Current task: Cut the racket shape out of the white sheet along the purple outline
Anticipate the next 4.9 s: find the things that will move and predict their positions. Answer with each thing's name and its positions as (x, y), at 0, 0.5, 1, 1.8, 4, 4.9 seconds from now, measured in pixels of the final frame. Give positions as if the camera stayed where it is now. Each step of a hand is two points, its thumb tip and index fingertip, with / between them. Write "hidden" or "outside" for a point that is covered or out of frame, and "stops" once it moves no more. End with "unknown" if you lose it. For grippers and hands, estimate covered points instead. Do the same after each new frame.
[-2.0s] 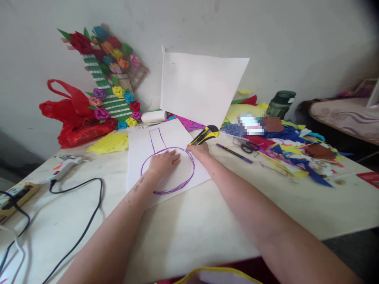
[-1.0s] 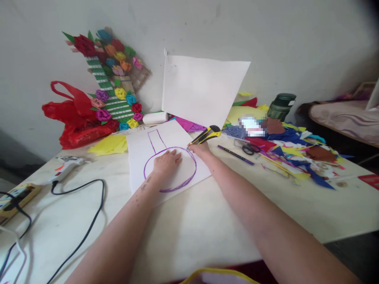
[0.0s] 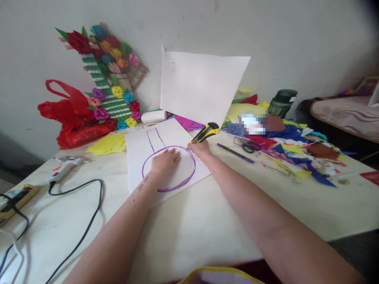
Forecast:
yellow and black utility knife: (205, 133) (206, 133) (206, 133) (205, 133) (217, 131) (216, 128)
left hand: (179, 157)/(181, 155) (180, 158)/(181, 155) (180, 158)/(181, 156) (179, 158)/(180, 156) (179, 157)/(181, 155) (135, 150)/(119, 150)
right hand: (189, 147)/(189, 145) (190, 147)/(190, 146) (191, 148)/(188, 143) (190, 145)/(189, 145) (197, 139)/(195, 138) (197, 138)/(195, 139)

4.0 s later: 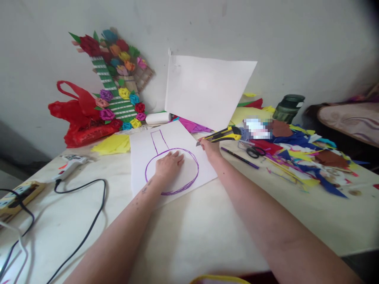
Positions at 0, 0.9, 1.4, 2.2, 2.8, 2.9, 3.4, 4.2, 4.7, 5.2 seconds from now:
white sheet with purple racket outline: (170, 159) (166, 162) (169, 160) (169, 168) (163, 170) stops
yellow and black utility knife: (221, 135) (221, 132) (222, 125) (222, 136) (201, 139) (197, 140) (195, 141) stops
left hand: (182, 160)/(184, 158) (139, 151)/(123, 150) unknown
right hand: (201, 142)/(199, 141) (201, 141)/(199, 142) (202, 137)/(202, 138) (201, 142)/(202, 142) (181, 149)/(180, 148) (177, 151)/(177, 150) (176, 152)/(175, 150) stops

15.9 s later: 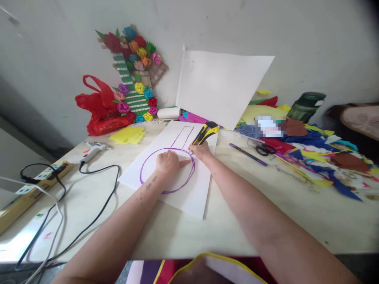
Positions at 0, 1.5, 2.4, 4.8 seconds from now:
white sheet with purple racket outline: (172, 160) (175, 166) (173, 164) (168, 141)
yellow and black utility knife: (205, 133) (227, 134) (232, 136) (203, 147)
left hand: (189, 157)/(173, 159) (149, 146)/(141, 149) (147, 145)/(145, 152) (170, 139)/(169, 144)
right hand: (190, 147)/(189, 148) (209, 135)/(208, 136) (212, 132)/(211, 130) (201, 137)/(197, 133)

